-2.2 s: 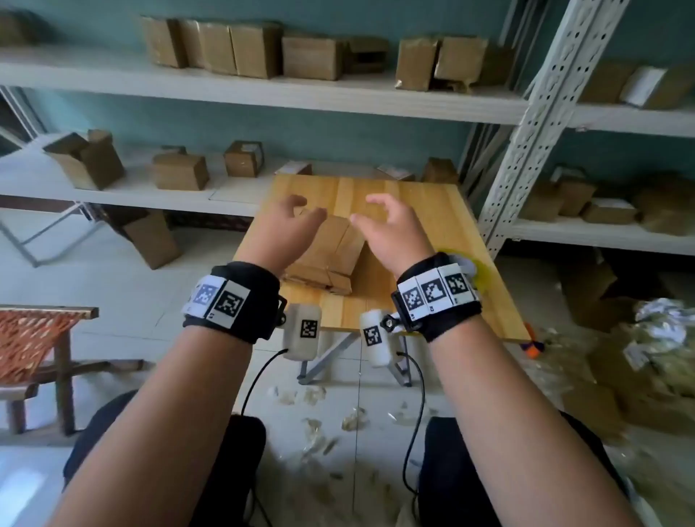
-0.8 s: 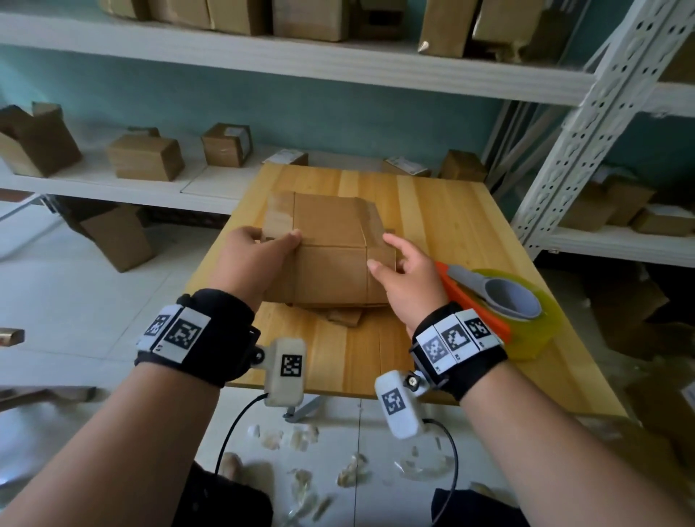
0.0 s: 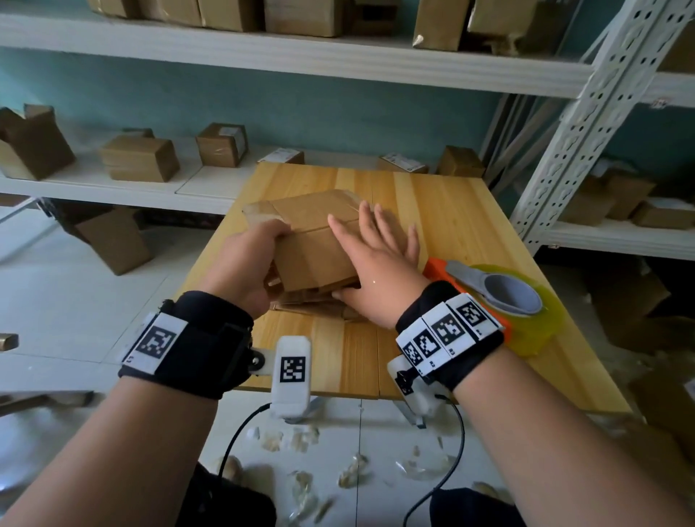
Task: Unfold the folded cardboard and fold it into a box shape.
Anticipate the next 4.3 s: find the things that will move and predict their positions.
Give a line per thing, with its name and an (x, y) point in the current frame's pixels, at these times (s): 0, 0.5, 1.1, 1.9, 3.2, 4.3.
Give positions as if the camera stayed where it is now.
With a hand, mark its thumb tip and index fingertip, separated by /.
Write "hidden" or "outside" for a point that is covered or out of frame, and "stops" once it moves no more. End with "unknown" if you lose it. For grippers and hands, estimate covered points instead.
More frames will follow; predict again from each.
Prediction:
brown cardboard box: (320, 239) (325, 210) (350, 180) (368, 214) (394, 228) (391, 220)
left hand: (291, 226)/(288, 234) (300, 210)/(298, 209) (302, 203)/(290, 165) (341, 216)/(305, 202) (351, 234)/(322, 227) (373, 247)/(324, 206)
right hand: (335, 288)/(334, 211) (373, 238)/(320, 190) (398, 209)/(400, 192) (409, 239)/(418, 226) (427, 246)/(437, 230) (422, 246)/(437, 217)

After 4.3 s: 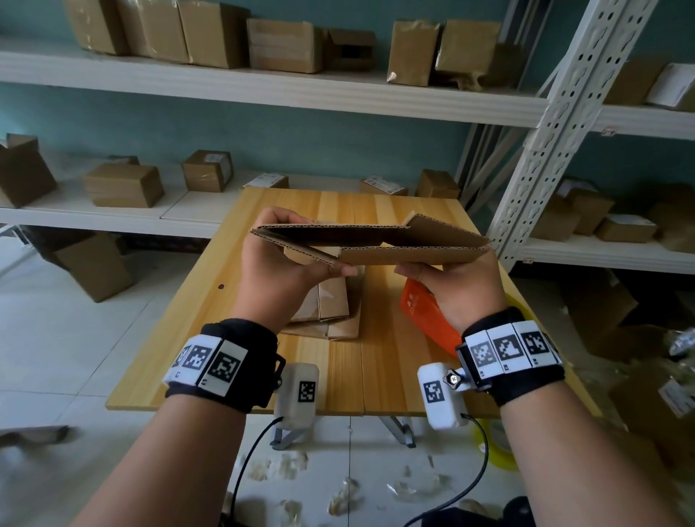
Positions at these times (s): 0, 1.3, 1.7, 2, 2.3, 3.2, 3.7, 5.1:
brown cardboard box: (369, 241) (375, 224) (374, 251) (375, 238) (360, 250) (355, 258) (346, 268) (353, 270)
left hand: (353, 266)/(306, 230) (362, 272)/(325, 193) (346, 265)/(331, 209) (320, 223)/(326, 214) (342, 224)/(328, 215) (341, 227)/(323, 200) (311, 216)/(304, 208) (291, 192)/(327, 195)
right hand: (400, 265)/(413, 238) (391, 278)/(418, 228) (397, 259)/(410, 216) (414, 229)/(438, 207) (374, 254)/(404, 207) (384, 247)/(424, 189) (368, 268)/(421, 183) (370, 268)/(417, 194)

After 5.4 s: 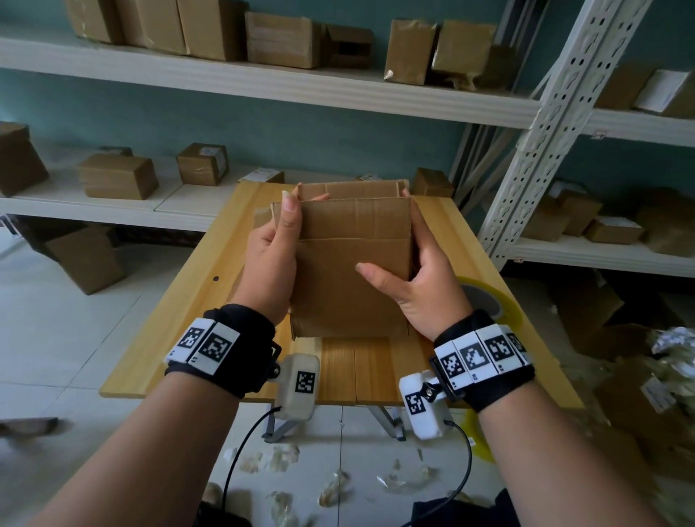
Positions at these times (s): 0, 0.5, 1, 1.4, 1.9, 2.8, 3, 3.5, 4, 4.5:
brown cardboard box: (352, 262) (352, 265) (358, 268) (359, 268) (365, 275) (366, 272) (365, 274) (357, 281) (356, 280) (355, 287)
left hand: (290, 195)/(332, 200) (312, 201)/(342, 223) (328, 200)/(352, 223) (315, 200)/(342, 206) (316, 211)/(334, 238) (328, 246)/(341, 213) (316, 248)/(341, 212) (296, 231)/(340, 224) (299, 232)/(329, 221) (311, 236)/(324, 234)
right hand: (360, 263)/(404, 192) (366, 266)/(386, 222) (366, 269)/(388, 229) (378, 249)/(390, 226) (448, 216)/(402, 226) (403, 246)/(415, 219) (402, 244)/(412, 215) (403, 251)/(401, 218) (400, 246)/(400, 226) (410, 229)/(397, 231)

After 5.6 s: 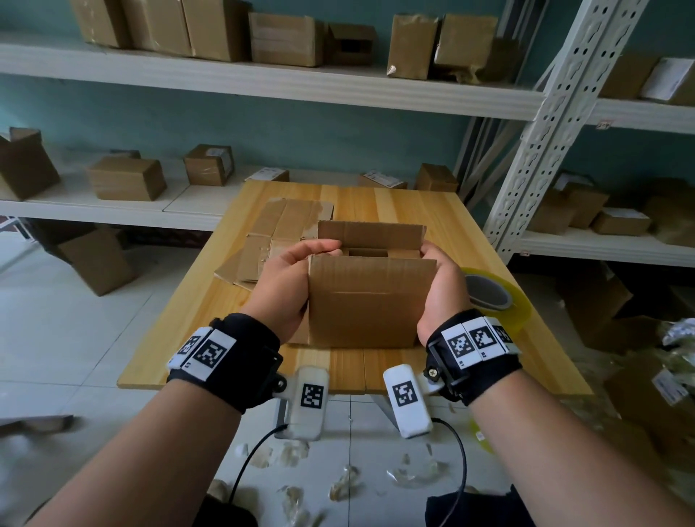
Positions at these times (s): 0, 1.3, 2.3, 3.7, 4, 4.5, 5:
left hand: (336, 252)/(339, 246) (349, 230)/(343, 245) (345, 242)/(325, 252) (331, 244)/(322, 253) (335, 241)/(322, 266) (353, 248)/(340, 241) (377, 276)/(344, 242)
right hand: (421, 251)/(398, 250) (424, 254)/(415, 234) (396, 227)/(389, 234) (387, 246)/(395, 232) (387, 244)/(386, 249) (398, 246)/(388, 234) (379, 261)/(383, 238)

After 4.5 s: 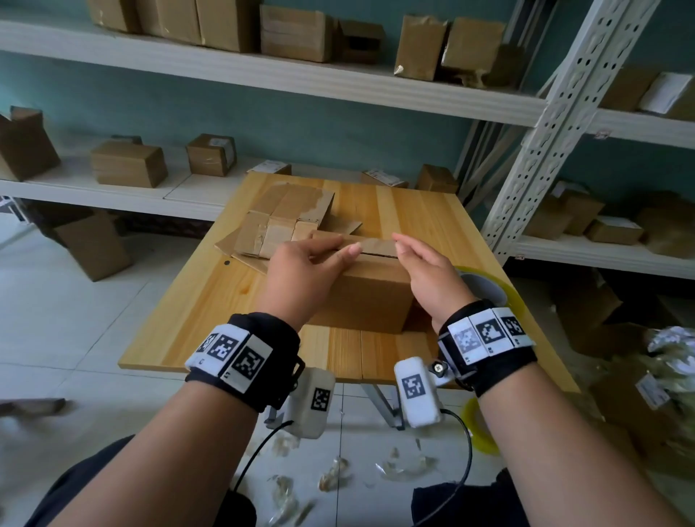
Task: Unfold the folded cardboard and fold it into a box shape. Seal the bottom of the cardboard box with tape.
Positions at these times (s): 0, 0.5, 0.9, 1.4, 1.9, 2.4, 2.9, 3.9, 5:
brown cardboard box: (358, 283) (364, 284) (375, 282) (365, 268) stops
orange tape dispenser with tape roll: (485, 291) (485, 291) (485, 291) (485, 291) (475, 305) (533, 311) (581, 353) (555, 401) (520, 408)
left hand: (357, 240)/(343, 233) (379, 268)/(347, 235) (378, 256)/(389, 238) (427, 282)/(438, 275) (445, 298)/(446, 286) (439, 294)/(441, 289) (422, 264)/(435, 292) (410, 274)/(418, 293) (391, 283)/(392, 287)
right hand: (399, 241)/(390, 229) (380, 254)/(385, 232) (394, 239)/(393, 223) (446, 259)/(448, 250) (439, 292)/(459, 275) (475, 256)/(493, 252) (489, 278)/(494, 269) (459, 299)/(463, 282) (455, 306)/(452, 282)

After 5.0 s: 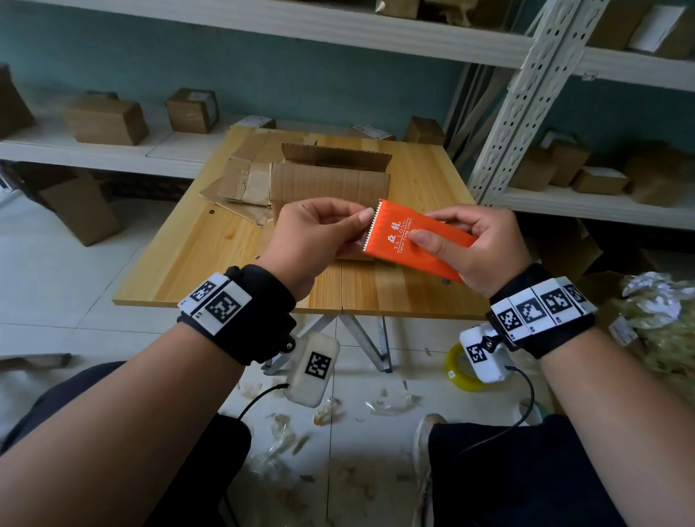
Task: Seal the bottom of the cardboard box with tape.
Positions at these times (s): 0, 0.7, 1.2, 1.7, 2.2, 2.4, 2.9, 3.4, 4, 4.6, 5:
orange tape dispenser with tape roll: (421, 240) (443, 238) (461, 251) (466, 252) (469, 249) (460, 245) (445, 241) (437, 233) (429, 233) (432, 231) (442, 246)
strip of clear tape: hidden (366, 215) (372, 225) (352, 219) (348, 211) (344, 208) (350, 208) (383, 223) (395, 233) (412, 255) (397, 244)
left hand: (365, 216)/(366, 221) (340, 189)/(343, 191) (334, 200)/(337, 202) (292, 186)/(298, 190) (277, 178)/(284, 182) (275, 174)/(281, 179) (300, 184)/(297, 187) (366, 221)/(359, 222) (392, 225)/(380, 231) (412, 236)/(399, 240) (392, 221)/(381, 227)
right hand: (420, 229)/(421, 212) (439, 230)/(446, 212) (455, 246)/(460, 222) (462, 252)/(463, 228) (456, 246)/(466, 228) (444, 238)/(458, 228) (429, 231)/(449, 220) (419, 223)/(447, 226) (409, 226)/(438, 222) (413, 235)/(443, 221) (426, 193)/(432, 203)

